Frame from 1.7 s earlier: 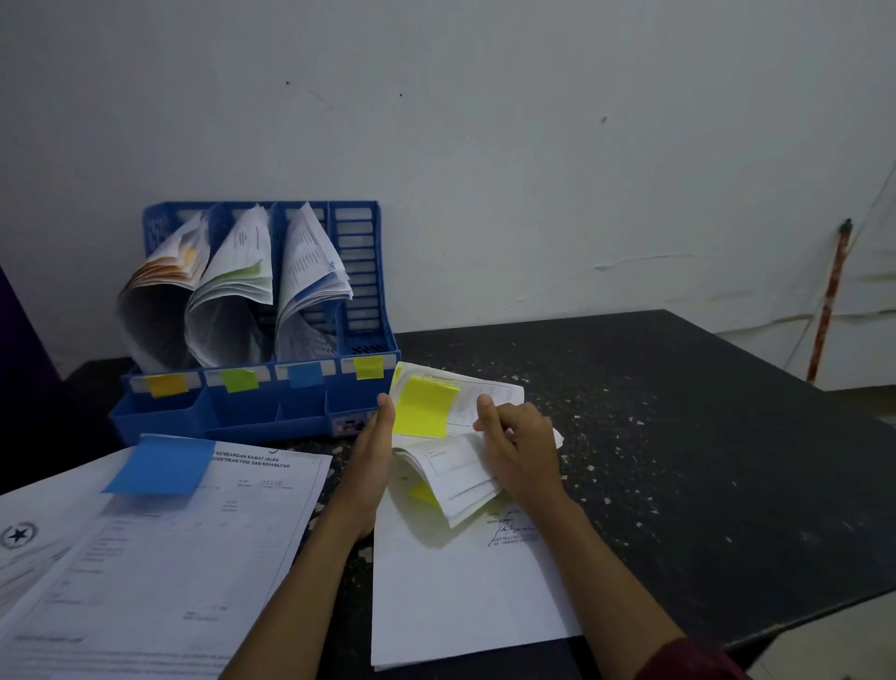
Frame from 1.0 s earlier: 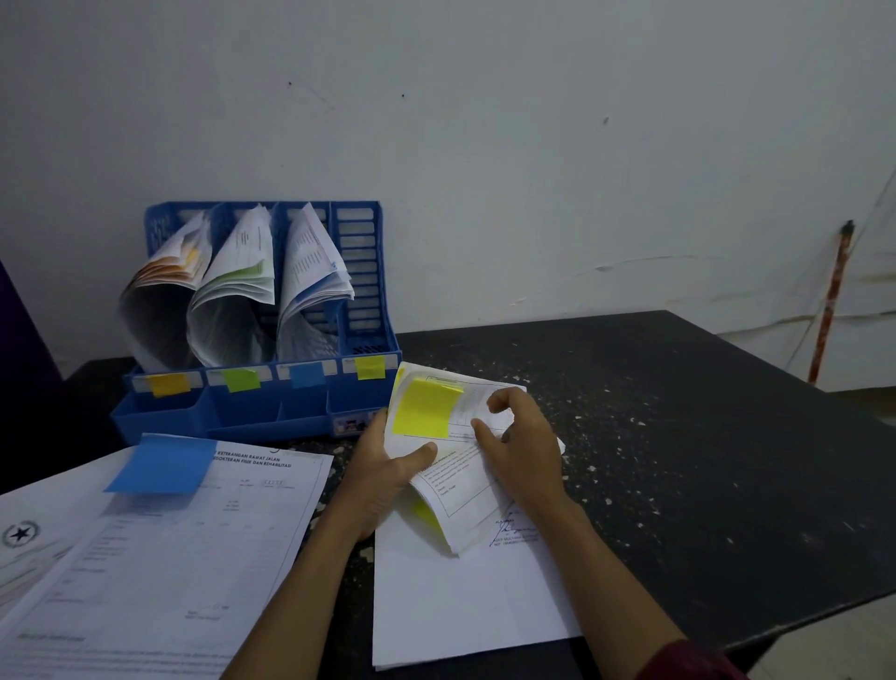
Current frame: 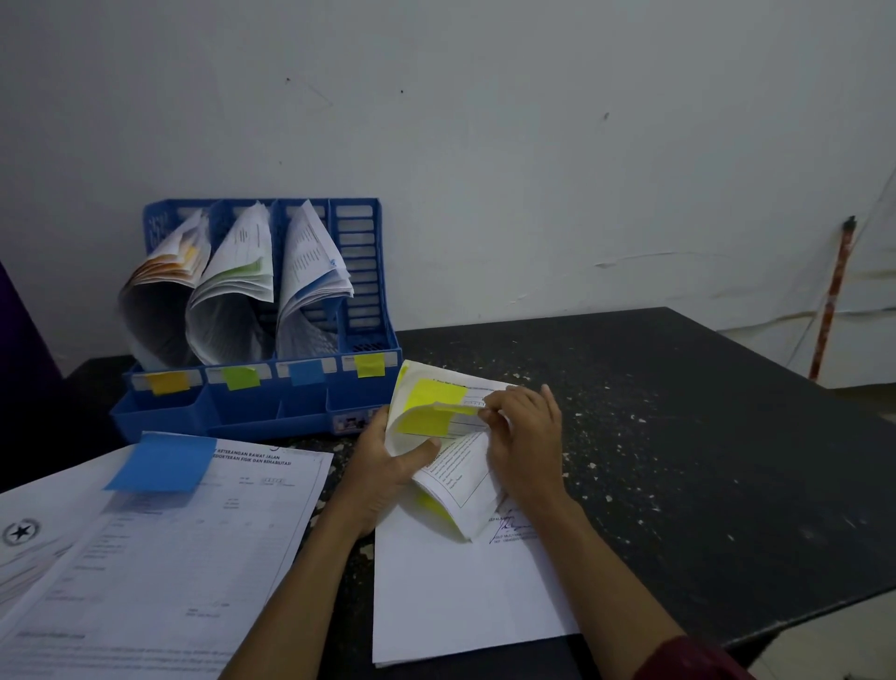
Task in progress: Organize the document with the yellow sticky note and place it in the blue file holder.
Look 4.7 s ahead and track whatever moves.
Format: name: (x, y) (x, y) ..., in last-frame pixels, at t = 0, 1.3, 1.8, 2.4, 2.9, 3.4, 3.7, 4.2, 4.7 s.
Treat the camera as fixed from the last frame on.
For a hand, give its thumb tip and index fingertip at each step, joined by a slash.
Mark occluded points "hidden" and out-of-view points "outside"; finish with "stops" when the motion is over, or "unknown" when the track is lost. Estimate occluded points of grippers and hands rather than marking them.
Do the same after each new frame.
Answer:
left hand: (443, 443)/(428, 412) (427, 437)/(427, 410) (439, 449)/(427, 412) (443, 449)/(427, 412) (432, 418)/(430, 402) (431, 436)/(429, 408) (441, 435)/(428, 412) (447, 445)/(428, 412) (452, 446)/(429, 410)
right hand: (490, 413)/(487, 413) (514, 386)/(493, 430) (475, 416)/(484, 384) (481, 414)/(487, 412) (503, 391)/(476, 407) (494, 391)/(483, 429) (480, 406)/(497, 438) (477, 412)/(489, 369) (480, 417)/(487, 412)

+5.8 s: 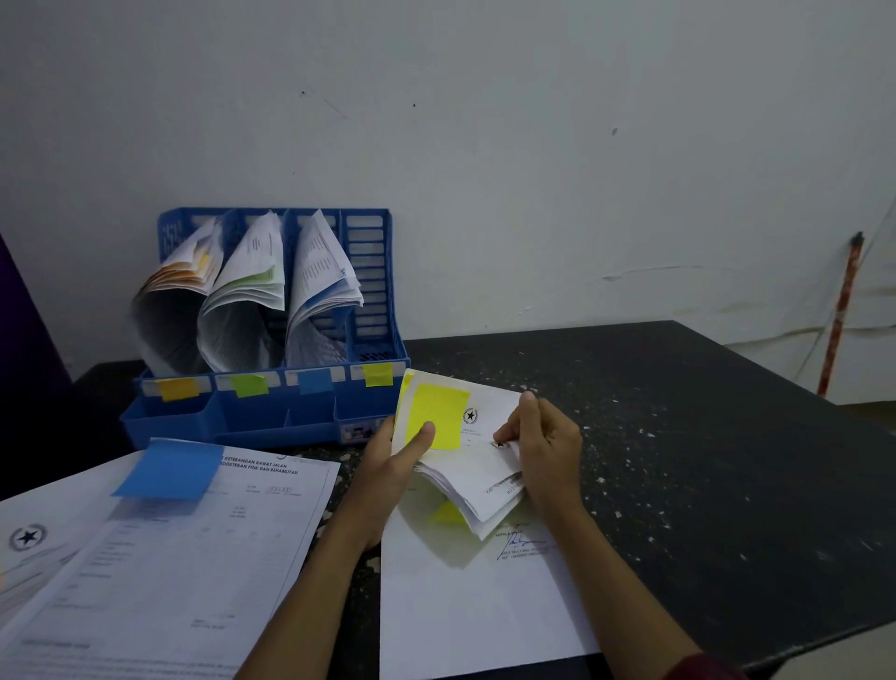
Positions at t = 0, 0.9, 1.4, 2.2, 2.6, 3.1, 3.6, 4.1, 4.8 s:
left hand: (433, 423)/(437, 414) (445, 462)/(438, 422) (446, 458)/(439, 422) (445, 434)/(442, 417) (446, 464)/(440, 424) (447, 463)/(440, 420) (453, 458)/(453, 439) (467, 474)/(468, 455) (438, 447)/(442, 421)
right hand: (528, 397)/(507, 429) (491, 425)/(495, 401) (496, 411)/(491, 412) (514, 400)/(502, 433) (487, 431)/(490, 398) (490, 425)/(497, 388) (504, 410)/(503, 412) (582, 392)/(530, 428) (535, 412)/(553, 398)

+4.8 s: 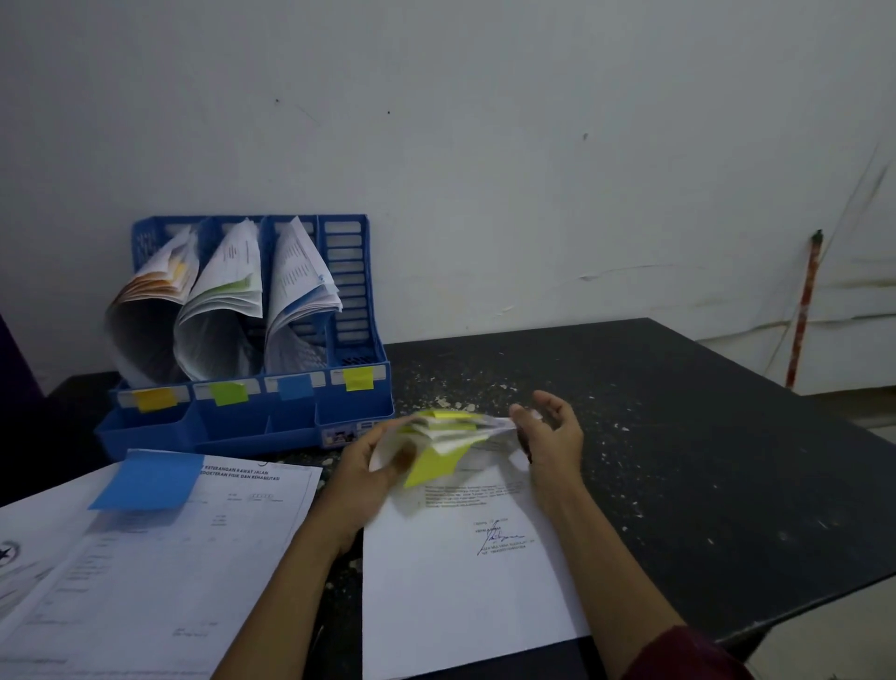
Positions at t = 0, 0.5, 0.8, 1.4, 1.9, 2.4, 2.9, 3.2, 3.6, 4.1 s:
document stack with yellow sticky notes: (462, 527) (453, 513) (459, 481) (481, 381) (485, 395) (442, 399) (354, 342) (295, 291) (278, 243) (290, 228)
left hand: (418, 448)/(421, 422) (422, 449)/(413, 422) (403, 416)/(402, 424) (417, 269)/(430, 304) (438, 340)/(430, 328) (430, 400)/(429, 377) (292, 333)/(293, 315) (242, 288)/(236, 258) (218, 245)/(184, 199) (268, 238)/(239, 184)
right hand: (513, 410)/(530, 396) (524, 372)/(501, 392) (506, 342)/(489, 363) (535, 245)/(508, 245) (514, 333)/(511, 315) (490, 374)/(476, 355) (438, 293)/(430, 295) (381, 364)/(379, 335) (371, 374)/(381, 344) (373, 387)/(381, 345)

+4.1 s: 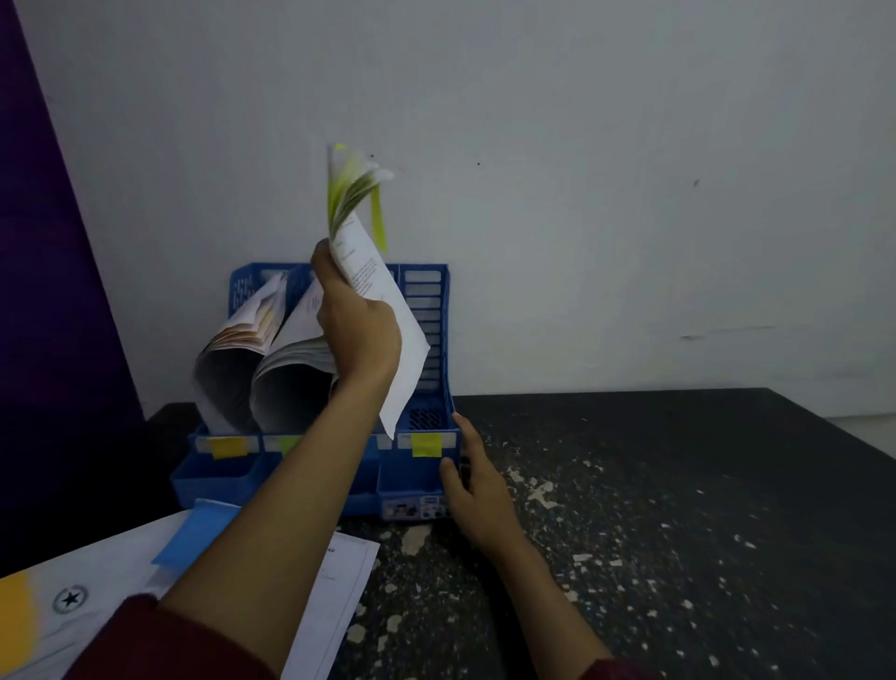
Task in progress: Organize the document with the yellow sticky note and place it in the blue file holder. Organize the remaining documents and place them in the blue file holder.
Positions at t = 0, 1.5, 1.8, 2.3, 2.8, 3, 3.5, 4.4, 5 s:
document stack with yellow sticky notes: (371, 287) (423, 346) stops
document with blue sticky note: (301, 624) (301, 624) (301, 624) (301, 624) outside outside outside outside (446, 605)
left hand: (348, 297)/(326, 243) (431, 379)/(424, 382) (396, 444)/(409, 430) (222, 600)/(233, 585) (277, 633)/(257, 587) (241, 611)/(167, 566) (235, 589)/(227, 587) (267, 500)/(380, 465) (411, 436)/(419, 378)
right hand: (441, 457)/(453, 410) (434, 463)/(454, 410) (432, 465)/(457, 410) (465, 505)/(495, 485) (346, 609)/(382, 528) (352, 602)/(387, 529) (366, 610)/(374, 551) (339, 521)/(354, 449) (473, 471)/(469, 431)

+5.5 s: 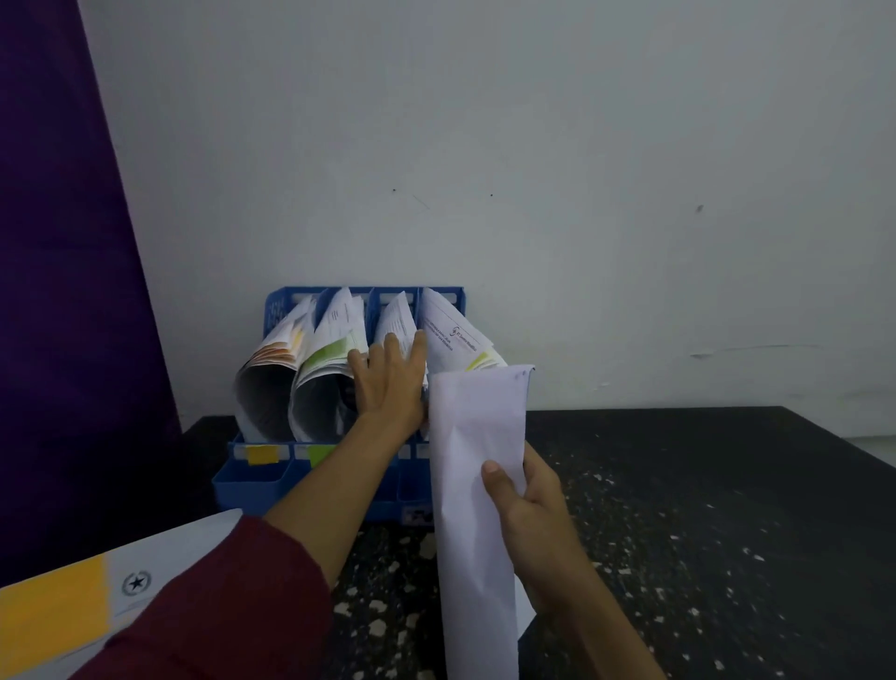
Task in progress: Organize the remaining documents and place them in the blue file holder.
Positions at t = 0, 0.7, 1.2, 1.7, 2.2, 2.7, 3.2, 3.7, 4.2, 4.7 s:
document with blue sticky note: (476, 526) (462, 379) (442, 338) (396, 314) (401, 346) (402, 339) (402, 328) (391, 348) (413, 349) (413, 351)
left hand: (428, 389)/(418, 328) (352, 352)/(361, 318) (351, 352)/(360, 315) (353, 350)/(354, 316) (355, 351)/(352, 322) (357, 352)/(357, 330) (347, 349)/(346, 332) (358, 352)/(356, 333) (382, 365)/(371, 346) (377, 360)/(377, 348)
right hand: (488, 456)/(481, 426) (488, 310)/(487, 289) (473, 290)/(482, 258) (403, 285)/(428, 258) (384, 397)/(383, 382) (373, 399)/(373, 387) (400, 374)/(393, 372) (384, 406)/(391, 395) (374, 407)/(388, 405) (366, 412)/(376, 418)

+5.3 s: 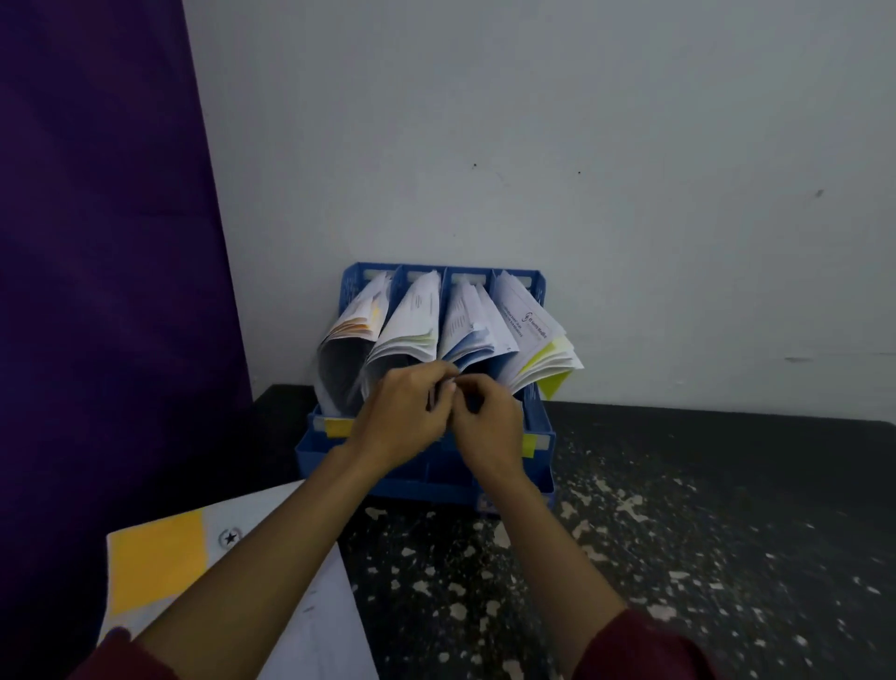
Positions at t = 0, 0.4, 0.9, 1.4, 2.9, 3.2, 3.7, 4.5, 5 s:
document with orange sticky note: (245, 603) (245, 603) (245, 603) outside (403, 457) (402, 408) (392, 404) (357, 299) (346, 330)
left hand: (451, 383)/(461, 372) (361, 506)/(370, 480) (320, 575)/(335, 533) (291, 563)/(267, 516) (335, 358)/(343, 320) (361, 356)/(356, 299) (339, 304)/(342, 309) (322, 303)/(321, 305) (332, 304)/(327, 303)
right hand: (451, 385)/(446, 386) (384, 498)/(376, 481) (332, 566)/(352, 523) (345, 577)/(351, 528) (441, 407)/(440, 386) (461, 352)/(475, 327) (458, 327)/(471, 320) (390, 244)/(391, 234) (336, 319)/(342, 335)

